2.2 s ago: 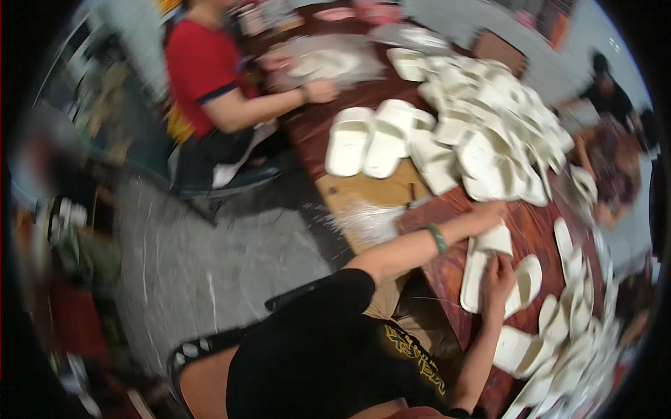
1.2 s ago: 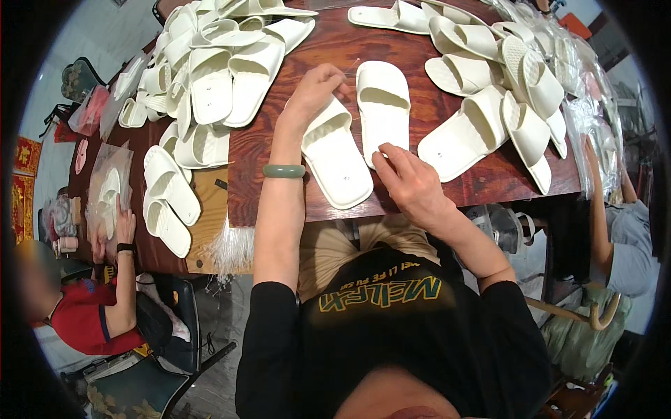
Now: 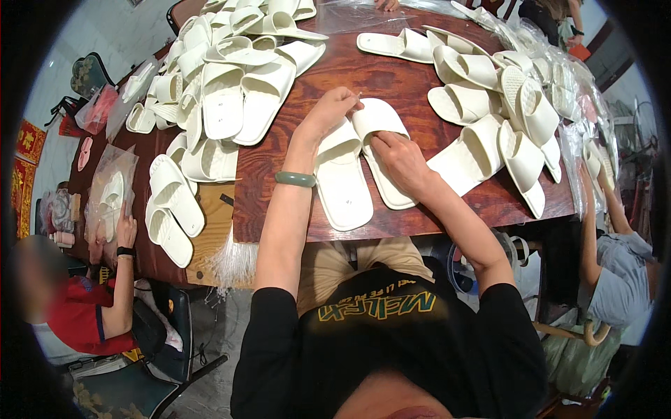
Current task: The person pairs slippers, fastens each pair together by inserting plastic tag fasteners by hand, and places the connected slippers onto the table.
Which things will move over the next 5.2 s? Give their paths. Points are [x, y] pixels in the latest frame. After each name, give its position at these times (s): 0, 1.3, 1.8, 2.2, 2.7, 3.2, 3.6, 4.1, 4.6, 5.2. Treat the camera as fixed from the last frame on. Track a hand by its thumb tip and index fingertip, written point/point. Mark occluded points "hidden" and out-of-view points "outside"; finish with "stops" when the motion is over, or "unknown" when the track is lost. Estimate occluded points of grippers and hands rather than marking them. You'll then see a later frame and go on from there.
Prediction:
thin plastic tag fastener: [359, 98] [324, 100] [329, 102] [334, 91] [337, 93] [335, 96] [348, 99] [333, 100] stops
left hand: [358, 98]/[359, 103] [311, 95]/[315, 96] [319, 97]/[323, 97] [315, 97]/[318, 98] [325, 95]/[330, 93] [330, 99]/[333, 95] [341, 99]/[344, 96] [328, 101]/[333, 99] [324, 99]/[330, 97] [323, 100]/[327, 98]
right hand: [382, 153]/[380, 147] [339, 110]/[337, 107] [340, 109]/[339, 109] [350, 101]/[347, 100] [351, 104]/[348, 99] [345, 106]/[341, 101] [356, 103]/[352, 101] [344, 109]/[340, 106] stops

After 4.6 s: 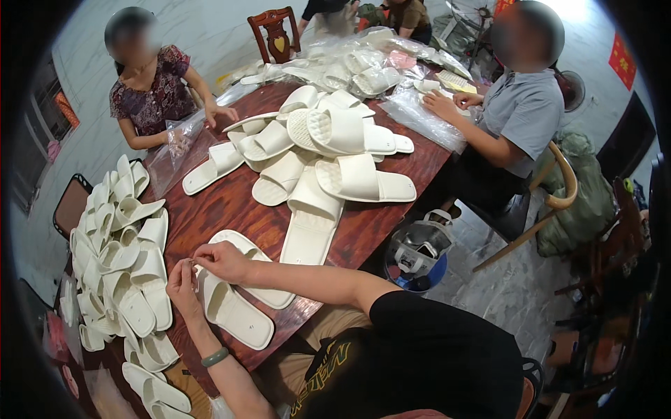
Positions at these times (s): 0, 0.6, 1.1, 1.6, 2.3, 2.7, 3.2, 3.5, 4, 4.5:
thin plastic tag fastener: [192, 260] [191, 262] [190, 261] [176, 260] hidden hidden hidden hidden hidden hidden
left hand: [185, 263]/[188, 258] [185, 264]/[187, 259] [185, 265]/[187, 259] [170, 261]/[173, 259] [165, 297]/[162, 300] [171, 307]/[163, 309] [158, 308]/[161, 307] [163, 308]/[164, 309] [154, 310]/[161, 307] [153, 309]/[160, 307]
right hand: [198, 261]/[198, 260] [197, 261]/[197, 262] [196, 259]/[196, 258] [187, 271]/[187, 264] [233, 314]/[223, 291] [252, 315]/[249, 294] [260, 317]/[254, 295] [258, 315]/[252, 294] [262, 319]/[257, 300] [263, 319]/[261, 300]

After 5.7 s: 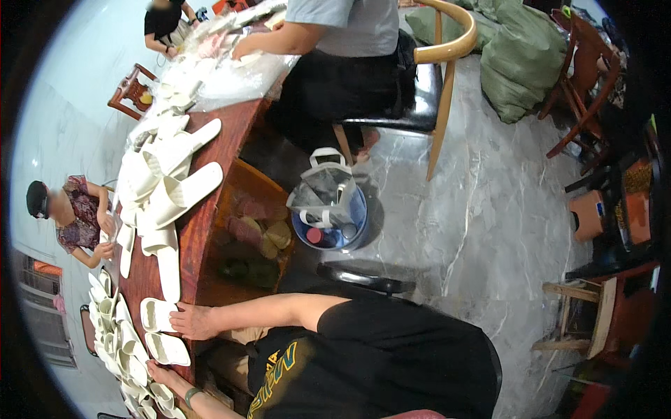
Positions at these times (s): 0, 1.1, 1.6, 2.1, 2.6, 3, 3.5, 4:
thin plastic tag fastener: hidden hidden hidden hidden [144, 336] [150, 346] [155, 353] hidden
left hand: [146, 361]/[154, 361] [152, 362]/[156, 356] [149, 337]/[153, 338] [147, 342]/[151, 343] [148, 342]/[151, 343] [151, 352]/[153, 350] [157, 358]/[158, 356] [153, 354]/[151, 351]
right hand: [186, 338]/[175, 324] [188, 323]/[178, 318] [150, 322]/[142, 318] [148, 335]/[146, 332] [148, 332]/[147, 328] [152, 340]/[150, 340] [159, 347]/[155, 347] [150, 336]/[147, 336]

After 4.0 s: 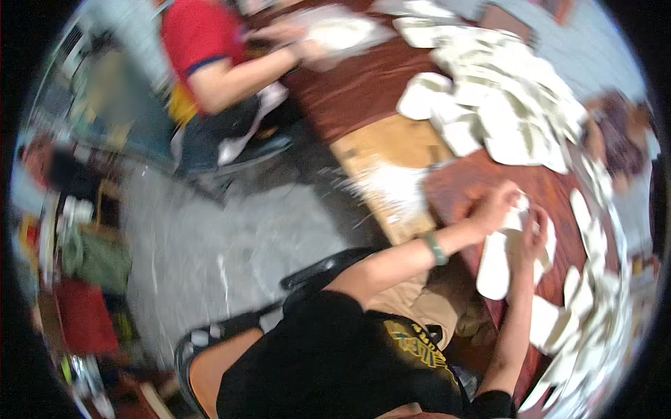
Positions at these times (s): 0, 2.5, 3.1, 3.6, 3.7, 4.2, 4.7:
left hand: [517, 197]/[520, 197] outside outside [509, 279]/[511, 275] [504, 262]/[504, 261] [500, 276]/[502, 271] [492, 243]/[494, 236]
right hand: [531, 215]/[532, 208] [434, 281]/[441, 273] [452, 354]/[457, 348] [448, 335]/[455, 331] [451, 328]/[457, 323] [436, 320]/[441, 311] [452, 289]/[453, 286]

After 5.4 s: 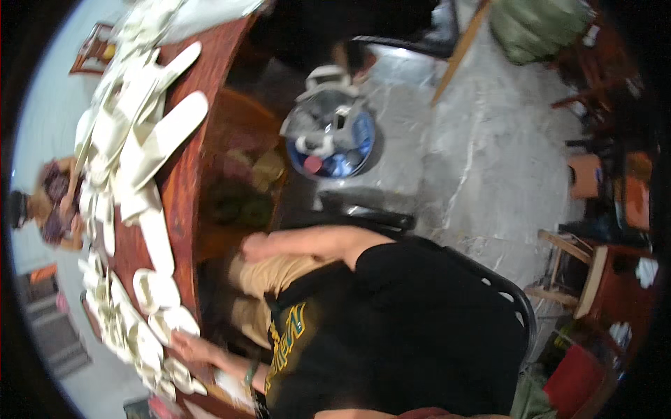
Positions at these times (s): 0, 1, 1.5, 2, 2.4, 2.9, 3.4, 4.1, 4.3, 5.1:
left hand: [175, 332]/[172, 331] [181, 325]/[181, 322] [180, 333]/[184, 330] [182, 333]/[183, 329] [174, 334]/[176, 329] [172, 332]/[171, 327] [166, 344]/[165, 338] [176, 345]/[179, 340] stops
right hand: [245, 261]/[250, 257] [290, 232]/[289, 219] [295, 231]/[291, 219] [295, 232]/[292, 219] [288, 232]/[288, 220] [282, 220]/[287, 218] [290, 89]/[286, 93] [289, 8]/[269, 15] [274, 1]/[254, 7] [268, 4]/[275, 11]

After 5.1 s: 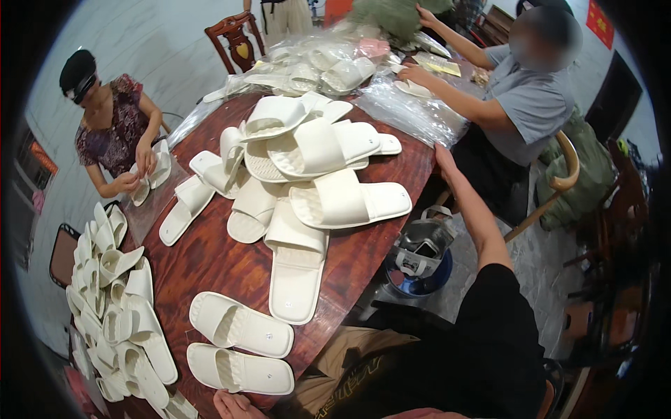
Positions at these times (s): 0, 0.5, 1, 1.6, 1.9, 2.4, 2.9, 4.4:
right hand: [438, 137]/[433, 142] [439, 88]/[435, 82] [418, 88]/[411, 85] [432, 113]/[427, 104] [424, 141]/[425, 139] [428, 91]/[418, 87] [443, 166]/[450, 162] [457, 143]/[440, 137]

